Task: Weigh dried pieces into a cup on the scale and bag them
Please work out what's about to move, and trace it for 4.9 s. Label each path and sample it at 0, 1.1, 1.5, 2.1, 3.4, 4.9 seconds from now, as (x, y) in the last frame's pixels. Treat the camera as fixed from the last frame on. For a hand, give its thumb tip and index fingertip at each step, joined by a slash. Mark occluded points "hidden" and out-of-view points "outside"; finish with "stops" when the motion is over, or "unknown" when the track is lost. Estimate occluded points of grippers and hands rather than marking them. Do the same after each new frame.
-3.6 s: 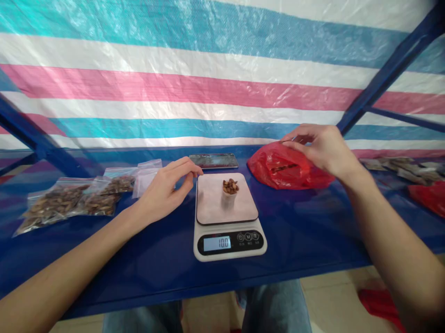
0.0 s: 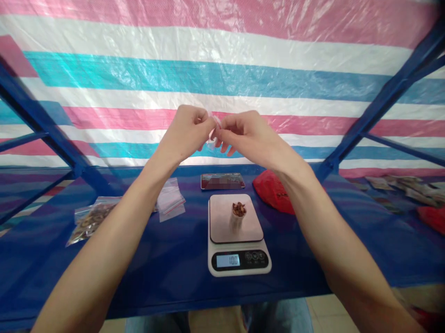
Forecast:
small clear zip bag: (214, 132) (216, 152) (220, 149) (218, 147) (219, 150) (215, 143)
left hand: (211, 125)/(209, 136) (227, 145)/(214, 159) (231, 146)/(225, 161) (222, 142)/(209, 154) (223, 163)/(226, 165) (220, 144)/(223, 146)
right hand: (214, 135)/(214, 146) (211, 154)/(215, 161) (211, 155)/(216, 161) (218, 144)/(220, 146) (227, 150)/(227, 151) (218, 143)/(208, 141)

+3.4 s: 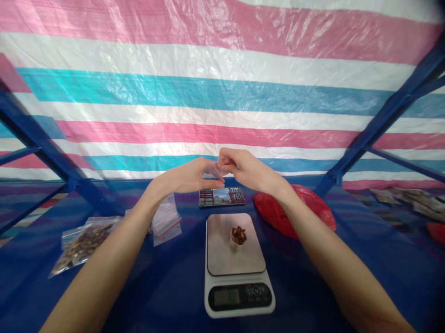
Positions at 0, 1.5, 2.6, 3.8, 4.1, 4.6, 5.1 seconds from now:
small clear plastic cup: (238, 239) (238, 239) (238, 239) (235, 234) (225, 223) (221, 218) (192, 201)
small clear zip bag: (218, 169) (214, 162) (203, 203) (210, 215) (211, 213) (211, 214) (191, 202)
left hand: (222, 183)/(225, 184) (219, 163)/(223, 165) (209, 204)/(211, 204) (216, 214)/(215, 214) (214, 216)/(215, 213) (210, 218)/(212, 214) (208, 204)/(204, 200)
right hand: (226, 169)/(227, 171) (217, 163)/(206, 162) (264, 214)/(259, 197) (235, 241)/(237, 228) (224, 231)/(223, 219) (220, 225)/(223, 223) (199, 202)/(192, 200)

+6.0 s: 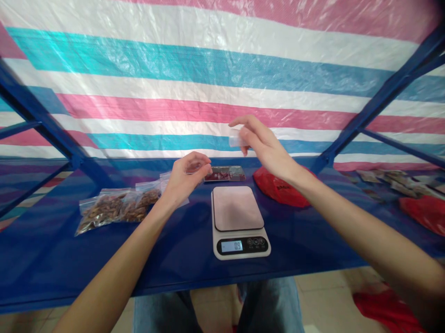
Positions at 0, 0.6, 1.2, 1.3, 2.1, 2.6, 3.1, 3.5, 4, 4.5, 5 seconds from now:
small clear plastic cup: (236, 138) (259, 184) (260, 191) stops
small clear zip bag: (198, 172) (202, 177) (201, 179) (203, 179) (208, 184) (227, 184) (233, 195) (235, 214) (227, 219) (230, 209) (228, 192)
left hand: (213, 166)/(210, 164) (208, 159)/(208, 160) (209, 162)/(204, 156) (210, 163)/(204, 156) (221, 165)/(217, 170) (246, 188)/(238, 179) (230, 173)/(229, 186) (235, 199)/(235, 208) (225, 196)/(229, 208) (223, 186)/(224, 199) (224, 170)/(223, 184)
right hand: (238, 129)/(228, 129) (254, 180)/(260, 187) (260, 200)/(263, 198) (260, 200)/(265, 200) (246, 174)/(241, 170) (237, 167)/(242, 175) (241, 176)/(245, 183) (236, 194)/(240, 207) (230, 203)/(236, 214) (232, 188)/(237, 200) (239, 176)/(240, 190)

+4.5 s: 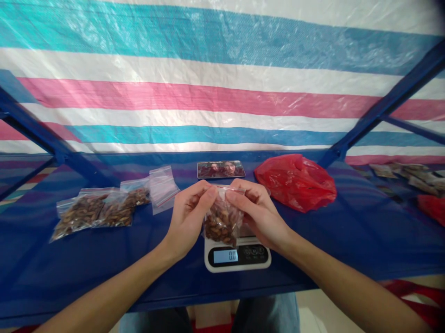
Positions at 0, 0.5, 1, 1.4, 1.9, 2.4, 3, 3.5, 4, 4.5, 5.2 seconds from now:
small clear zip bag: (222, 217) (221, 197) (224, 217) (228, 227) (228, 216) (207, 198) (100, 194) (103, 197) stops
left hand: (215, 189)/(217, 204) (215, 170)/(216, 186) (223, 190)/(223, 204) (231, 202)/(230, 216) (223, 191)/(226, 205) (204, 174)/(206, 189) (109, 173)/(106, 164) (198, 188)/(203, 163) (212, 182)/(211, 165) (211, 183)/(215, 162) (183, 175)/(193, 180)
right hand: (225, 193)/(231, 205) (234, 177)/(236, 193) (227, 196)/(229, 209) (227, 201)/(239, 219) (236, 197)/(238, 210) (245, 187)/(237, 200) (254, 165)/(253, 181) (267, 154)/(267, 172) (269, 155)/(271, 174) (266, 156)/(269, 174) (261, 174)/(257, 175)

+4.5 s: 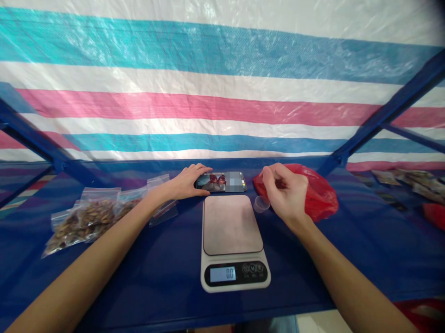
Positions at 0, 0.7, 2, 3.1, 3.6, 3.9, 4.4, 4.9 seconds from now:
left hand: (210, 193)/(213, 170) (180, 187)/(190, 191) (181, 203)/(187, 215) (185, 201)/(192, 211) stops
right hand: (264, 169)/(267, 187) (260, 186)/(256, 186) (255, 211)/(252, 201) (275, 268)/(263, 258) (277, 298)/(259, 266) (275, 298)/(259, 266) (337, 223)/(322, 215) (294, 188)/(284, 193)

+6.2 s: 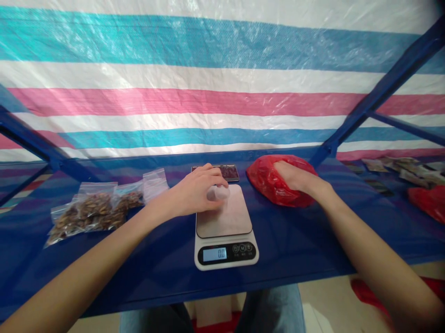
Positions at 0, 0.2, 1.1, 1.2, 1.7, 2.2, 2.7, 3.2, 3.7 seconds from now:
pinch of brown dried pieces: hidden hidden (300, 150) (287, 154) (218, 196) (218, 199) (222, 200) stops
left hand: (224, 202)/(226, 194) (225, 203)/(229, 186) (196, 182)/(202, 172) (193, 180)/(199, 173) (190, 184)/(199, 185) (189, 183)/(198, 183) (189, 183)/(198, 185) (190, 182)/(197, 185) (187, 183)/(195, 190)
right hand: (274, 175)/(269, 179) (272, 174)/(267, 179) (294, 152)/(292, 153) (282, 155)/(280, 157) (219, 194)/(224, 206) (220, 197)/(222, 208) (230, 183)/(231, 192) (226, 183)/(226, 188) (301, 168)/(291, 171)

